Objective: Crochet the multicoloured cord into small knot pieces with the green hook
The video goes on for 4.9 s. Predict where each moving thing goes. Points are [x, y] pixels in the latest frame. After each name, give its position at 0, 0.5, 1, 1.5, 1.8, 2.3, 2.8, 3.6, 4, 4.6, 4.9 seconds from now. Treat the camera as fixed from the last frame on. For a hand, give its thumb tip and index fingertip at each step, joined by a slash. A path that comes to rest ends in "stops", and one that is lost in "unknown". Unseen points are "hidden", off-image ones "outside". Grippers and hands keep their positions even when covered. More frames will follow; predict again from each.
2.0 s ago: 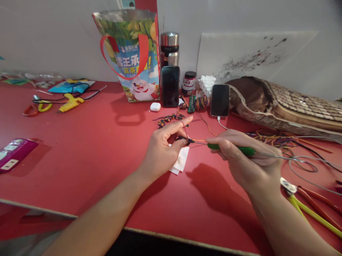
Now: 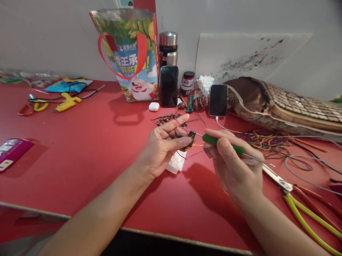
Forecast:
green-handled crochet hook: [222, 144] [234, 143] [239, 142] [230, 141] [232, 141] [237, 142] [228, 140] [231, 142] [217, 142] [216, 142] [213, 142]
multicoloured crocheted cord piece: [188, 141] [186, 142] [189, 149] [190, 147] [190, 147] [190, 150] [189, 142] [190, 146] [192, 141] [190, 140] [188, 145]
left hand: [197, 139]/[192, 117] [196, 140]/[193, 117] [197, 149]/[202, 129] [201, 146]/[200, 123] [202, 149]/[203, 122] [201, 153]/[204, 125] [203, 146]/[195, 114] [203, 149]/[198, 115] [205, 145]/[201, 119] [202, 140]/[195, 112] [207, 147]/[201, 115]
right hand: [218, 139]/[212, 132] [227, 133]/[222, 132] [237, 133]/[228, 135] [229, 131]/[217, 133] [231, 132]/[221, 133] [237, 132]/[225, 135] [228, 129]/[217, 131] [229, 133]/[220, 134] [219, 129]/[209, 132] [215, 131]/[207, 135] [214, 132]/[205, 137]

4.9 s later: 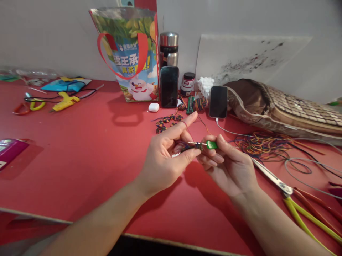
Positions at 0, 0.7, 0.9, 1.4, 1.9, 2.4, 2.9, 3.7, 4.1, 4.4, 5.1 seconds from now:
green-handled crochet hook: [215, 145] [223, 148] [224, 147] [229, 145] [222, 143] [227, 145] [228, 145] [230, 147] [225, 145] [225, 146] [239, 152]
multicoloured crocheted cord piece: [190, 148] [196, 152] [194, 151] [194, 150] [193, 146] [194, 148] [192, 148] [194, 149] [194, 146] [194, 145] [197, 145]
left hand: [209, 150]/[203, 118] [204, 156]/[205, 154] [207, 155]/[200, 157] [204, 152]/[206, 150] [207, 146]/[203, 127] [202, 145]/[203, 123] [201, 146]/[202, 118] [208, 150]/[203, 118] [208, 149]/[194, 108] [203, 144]/[192, 109] [218, 141]/[197, 103]
right hand: [216, 134]/[207, 139] [220, 136]/[213, 145] [226, 137]/[216, 144] [231, 134]/[221, 139] [226, 134]/[214, 134] [224, 137]/[216, 137] [224, 138]/[219, 138] [224, 139]/[218, 140] [221, 139]/[214, 136] [220, 136]/[212, 132] [232, 147]/[222, 139]

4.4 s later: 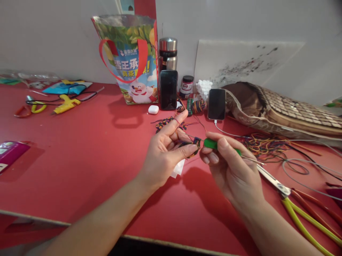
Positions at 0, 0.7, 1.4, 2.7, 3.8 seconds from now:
green-handled crochet hook: [222, 147] [235, 153] [233, 145] [225, 151] [243, 153]
multicoloured crocheted cord piece: [192, 146] [196, 147] [196, 140] [193, 148] [193, 148]
left hand: [201, 146]/[190, 112] [215, 143]/[195, 106] [210, 132]/[187, 103] [206, 141]/[193, 115] [208, 143]/[195, 112]
right hand: [217, 138]/[210, 134] [229, 148]/[219, 141] [220, 142]/[220, 130] [216, 149]/[211, 137] [234, 150]/[226, 142]

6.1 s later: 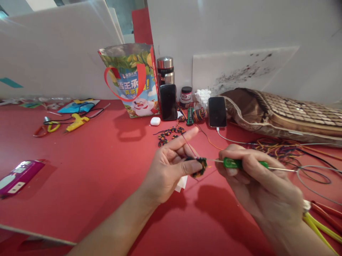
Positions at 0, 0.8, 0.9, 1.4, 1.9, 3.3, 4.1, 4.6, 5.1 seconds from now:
green-handled crochet hook: [245, 164] [223, 163] [226, 164] [227, 157] [225, 154] [232, 165] [230, 162] stops
multicoloured crocheted cord piece: [198, 167] [195, 161] [195, 161] [196, 153] [196, 151] [202, 160] stops
left hand: [209, 166]/[202, 131] [210, 160]/[195, 128] [213, 161]/[197, 129] [202, 153]/[193, 129] [195, 150]/[191, 130] [202, 157]/[201, 140] [200, 151]/[198, 139] [199, 151]/[199, 139] [198, 151]/[197, 137]
right hand: [243, 158]/[232, 155] [217, 159]/[211, 150] [217, 159]/[212, 151] [221, 152]/[216, 145] [220, 146]/[213, 144] [207, 157]/[212, 153] [205, 156]/[211, 151] stops

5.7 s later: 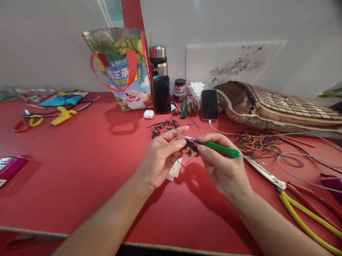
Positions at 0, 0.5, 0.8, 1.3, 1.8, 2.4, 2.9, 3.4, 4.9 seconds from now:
green-handled crochet hook: [221, 149] [214, 150] [216, 152] [211, 144] [225, 147] [230, 148] [228, 150] [229, 149] [211, 146]
multicoloured crocheted cord piece: [191, 148] [187, 145] [188, 145] [189, 146] [195, 159] [191, 155] [188, 151] [188, 149] [191, 154]
left hand: [190, 139]/[189, 129] [192, 142]/[183, 122] [193, 142]/[184, 122] [193, 145]/[188, 127] [202, 160]/[199, 134] [193, 153]/[194, 130] [195, 150]/[189, 130] [198, 148]/[185, 127] [194, 154]/[194, 134]
right hand: [196, 146]/[202, 141] [197, 147]/[194, 138] [202, 147]/[197, 138] [209, 137]/[200, 136] [218, 140]/[211, 148] [217, 139]/[214, 146] [213, 140]/[211, 150] [217, 138]/[211, 143] [210, 135]/[199, 144]

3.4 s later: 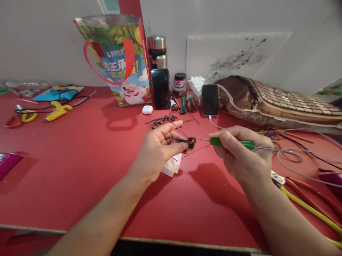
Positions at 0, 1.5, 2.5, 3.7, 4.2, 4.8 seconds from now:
green-handled crochet hook: [231, 144] [212, 141] [231, 146] [218, 170] [230, 148] [232, 146]
multicoloured crocheted cord piece: [188, 144] [192, 149] [192, 157] [186, 143] [187, 149] [187, 146]
left hand: [198, 144]/[185, 123] [195, 150]/[195, 129] [195, 159]/[196, 133] [194, 141]/[187, 120] [193, 148]/[196, 134] [192, 145]/[189, 143]
right hand: [218, 132]/[212, 139] [211, 130]/[200, 140] [215, 133]/[213, 146] [198, 155]/[190, 152] [213, 133]/[210, 148] [216, 129]/[213, 143]

